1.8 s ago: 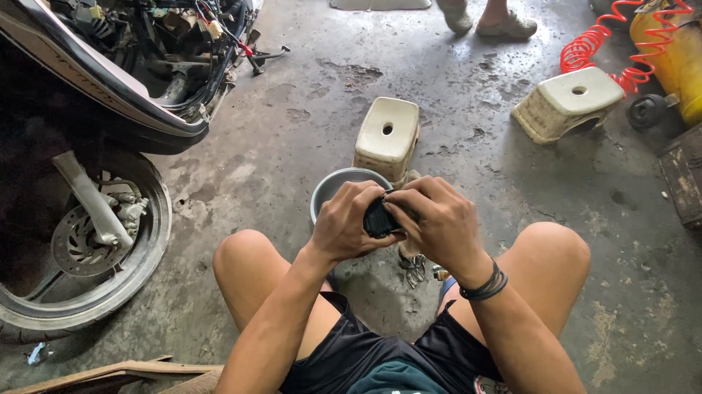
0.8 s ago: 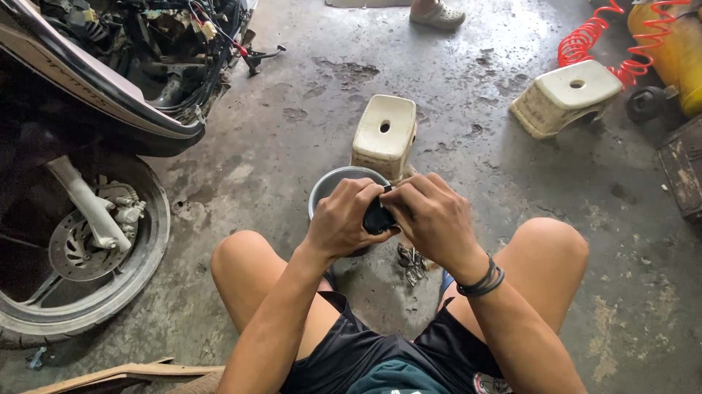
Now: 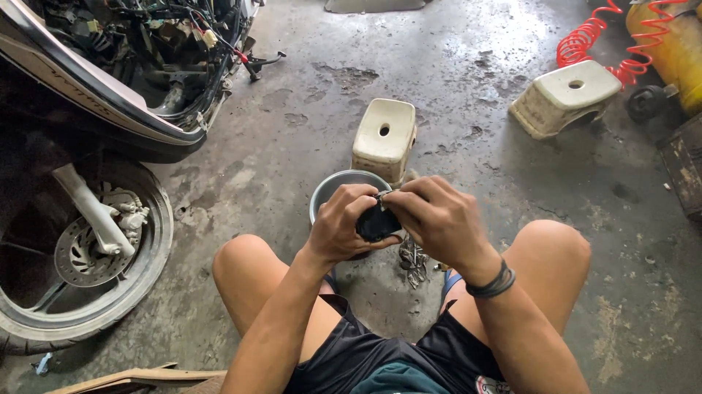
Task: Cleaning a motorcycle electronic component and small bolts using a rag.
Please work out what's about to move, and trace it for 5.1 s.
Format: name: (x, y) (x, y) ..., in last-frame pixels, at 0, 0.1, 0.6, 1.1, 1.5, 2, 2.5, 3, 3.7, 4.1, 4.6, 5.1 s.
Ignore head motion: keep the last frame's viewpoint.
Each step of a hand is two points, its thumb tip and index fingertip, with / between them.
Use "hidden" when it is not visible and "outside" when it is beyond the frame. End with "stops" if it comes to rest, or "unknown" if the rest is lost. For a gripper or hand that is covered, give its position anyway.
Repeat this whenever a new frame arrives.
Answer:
black and silver ignition switch with cable: (376, 222) (370, 216) (365, 199) (372, 214) (379, 226) (380, 220) (386, 226) (395, 236) (372, 230) (356, 214) (342, 202) (345, 201)
dirty beige rag: (409, 178) (400, 183) (413, 218) (415, 231) (421, 214) (410, 244) (421, 229) (420, 189) (430, 223) (459, 204) (498, 183) (387, 218)
left hand: (401, 234)/(376, 198) (397, 232)/(370, 193) (389, 216)/(352, 185) (398, 234)/(363, 204) (406, 248)/(367, 219) (398, 238)/(383, 230) (384, 246)/(388, 259) (394, 249)/(396, 255) (398, 258)/(342, 231) (383, 237)/(326, 206) (347, 218)/(301, 186) (350, 208)/(305, 174)
right hand: (393, 204)/(387, 202) (387, 210)/(383, 210) (403, 201)/(398, 195) (409, 211)/(404, 205) (423, 184)/(419, 176) (399, 205)/(393, 198) (430, 196)/(422, 191) (411, 224)/(405, 229) (459, 180)/(443, 177) (509, 164)/(496, 156) (543, 150)/(542, 145) (393, 193)/(382, 202)

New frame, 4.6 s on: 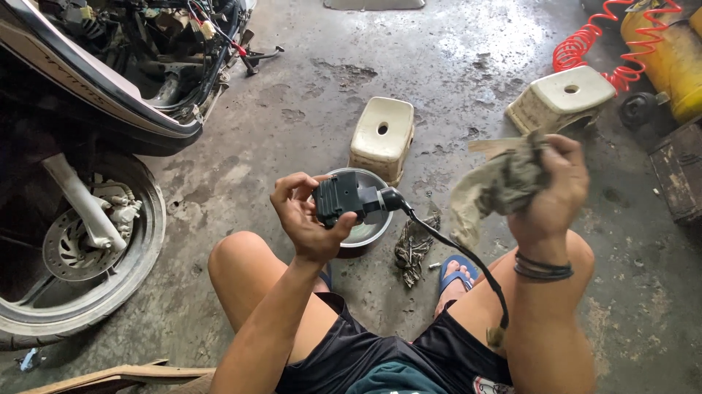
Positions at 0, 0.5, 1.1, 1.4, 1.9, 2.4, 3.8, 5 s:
black and silver ignition switch with cable: (346, 199) (347, 198) (375, 232) (367, 230) (376, 240) (379, 249) (372, 219) (371, 214)
dirty beige rag: (500, 184) (390, 217) (402, 212) (402, 226) (403, 228) (395, 210) (393, 194) (398, 202)
left hand: (350, 216)/(304, 181) (352, 205)/(307, 170) (394, 258)/(352, 215) (386, 256)/(339, 218) (397, 269)/(353, 236) (396, 280)/(357, 273) (376, 213)/(372, 188) (370, 202)/(375, 183)
right hand: (546, 152)/(544, 147) (397, 191)/(385, 200) (398, 223)/(401, 214) (382, 240)/(384, 228) (386, 233)/(391, 228) (404, 204)/(383, 209) (382, 200)/(381, 194) (395, 205)/(385, 192)

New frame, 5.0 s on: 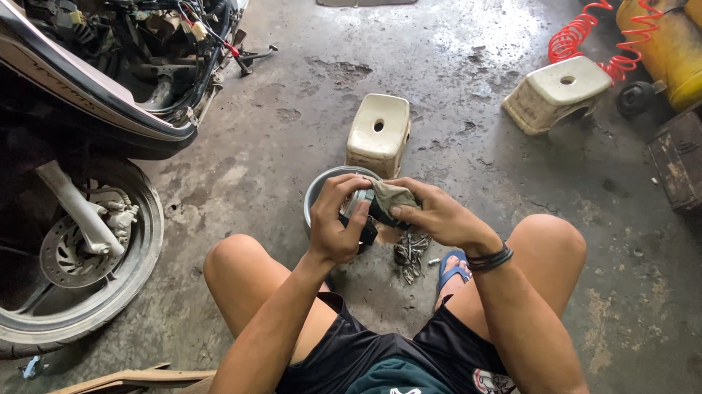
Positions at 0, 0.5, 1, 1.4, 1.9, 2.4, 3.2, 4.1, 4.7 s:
black and silver ignition switch with cable: (365, 212) (369, 212) (380, 224) (373, 204) (358, 205) (375, 211) (382, 215) (375, 209) (374, 212)
dirty beige rag: (393, 199) (388, 187) (396, 204) (419, 183) (384, 192) (414, 180) (416, 193) (404, 233) (395, 221)
left hand: (364, 200)/(369, 182) (372, 214)/(370, 187) (387, 222)/(387, 199) (359, 199)/(363, 177) (357, 201)/(358, 178) (355, 225)/(353, 198) (364, 215)/(368, 191) (377, 218)/(378, 196) (377, 218)/(378, 199)
right hand: (390, 203)/(380, 190) (379, 193)/(385, 196) (399, 220)/(391, 203) (418, 183)/(411, 173) (390, 213)/(385, 206) (425, 194)/(417, 182) (433, 172)/(425, 168) (393, 200)/(389, 191) (396, 204)/(393, 182)

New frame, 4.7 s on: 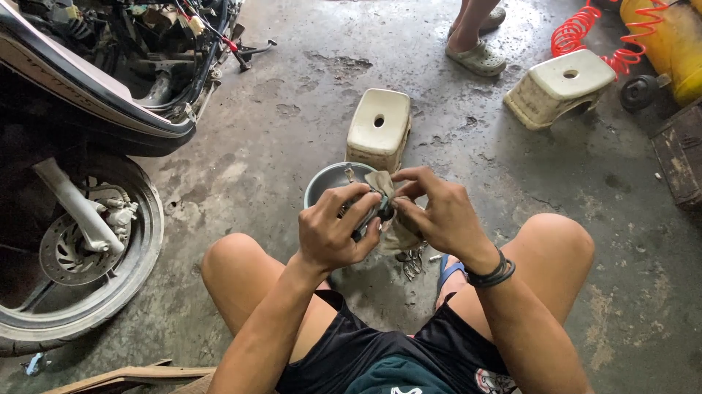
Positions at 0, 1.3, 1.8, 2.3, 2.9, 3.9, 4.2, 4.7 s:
black and silver ignition switch with cable: (374, 210) (372, 207) (374, 208) (378, 195) (372, 211) (380, 191) (372, 199) (372, 196)
dirty beige rag: (395, 219) (390, 246) (396, 241) (403, 230) (397, 205) (378, 241) (386, 230) (415, 227)
left hand: (377, 217)/(378, 197) (373, 215)/(373, 194) (375, 213)/(374, 190) (380, 210)/(349, 160) (389, 214)/(367, 196) (382, 207)/(366, 190) (376, 200)/(368, 179) (378, 203)/(367, 175)
right hand: (396, 201)/(393, 179) (392, 190)/(395, 191) (393, 175)/(398, 179) (428, 164)/(423, 168) (396, 199)/(400, 194) (370, 217)/(373, 214) (380, 199)/(379, 194) (404, 178)/(411, 176)

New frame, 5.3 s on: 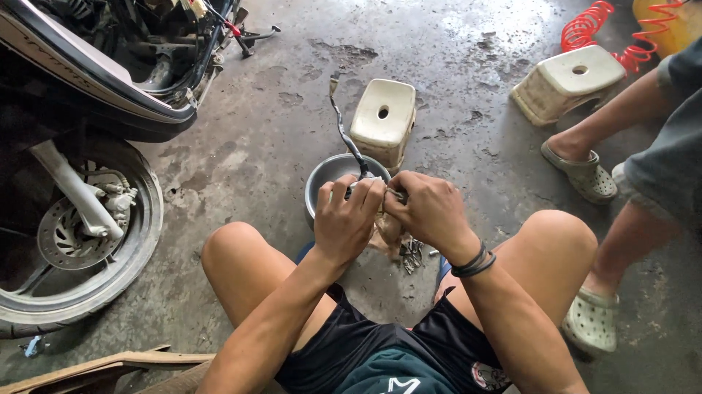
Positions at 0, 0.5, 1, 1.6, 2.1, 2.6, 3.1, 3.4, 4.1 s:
black and silver ignition switch with cable: (371, 185) (382, 197) (376, 202) (384, 210) (383, 209) (382, 216) (386, 199) (384, 201) (379, 210)
dirty beige rag: (387, 230) (414, 208) (389, 235) (403, 242) (416, 243) (408, 252) (421, 203) (412, 234) (405, 235)
left hand: (370, 196)/(382, 181) (380, 204)/(384, 175) (381, 213)/(375, 181) (380, 221)/(389, 193) (388, 225)/(387, 186) (387, 244)/(386, 205) (388, 215)/(384, 183) (390, 214)/(386, 184) (373, 223)/(386, 194)
right hand: (383, 195)/(393, 190) (420, 175)/(418, 167) (392, 203)/(384, 196) (398, 213)/(403, 210) (397, 211)/(390, 207) (396, 222)/(398, 219) (430, 183)/(425, 171) (407, 204)/(400, 196) (393, 210)/(395, 206)

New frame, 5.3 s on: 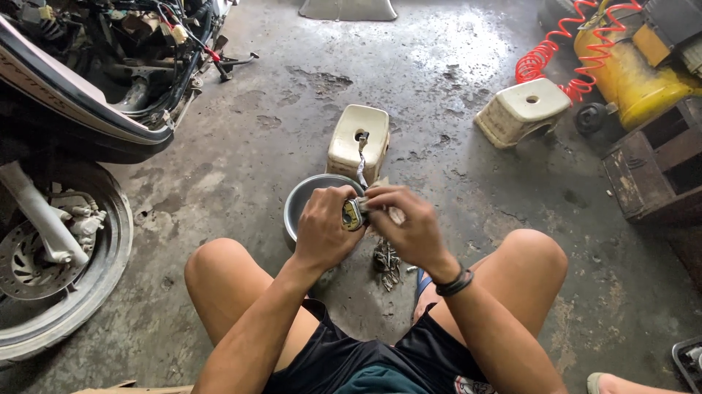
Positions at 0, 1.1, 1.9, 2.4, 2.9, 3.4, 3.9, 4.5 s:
black and silver ignition switch with cable: (354, 212) (354, 206) (371, 216) (360, 217) (376, 211) (344, 188) (389, 226) (407, 240)
dirty beige rag: (386, 214) (378, 240) (500, 162) (411, 247) (439, 206) (424, 206) (408, 209) (475, 187)
left hand: (364, 221)/(356, 195) (360, 218)/(347, 194) (370, 227)/(374, 227) (364, 231)/(368, 231) (377, 222)/(375, 222) (338, 190)/(329, 174) (375, 221)/(377, 213) (383, 233)/(392, 226)
right hand: (368, 211)/(364, 205) (382, 199)/(382, 196) (500, 155)/(514, 142) (392, 232)/(389, 223) (382, 219)/(380, 199) (432, 166)/(408, 153) (432, 160)/(405, 166) (522, 122)/(503, 158)

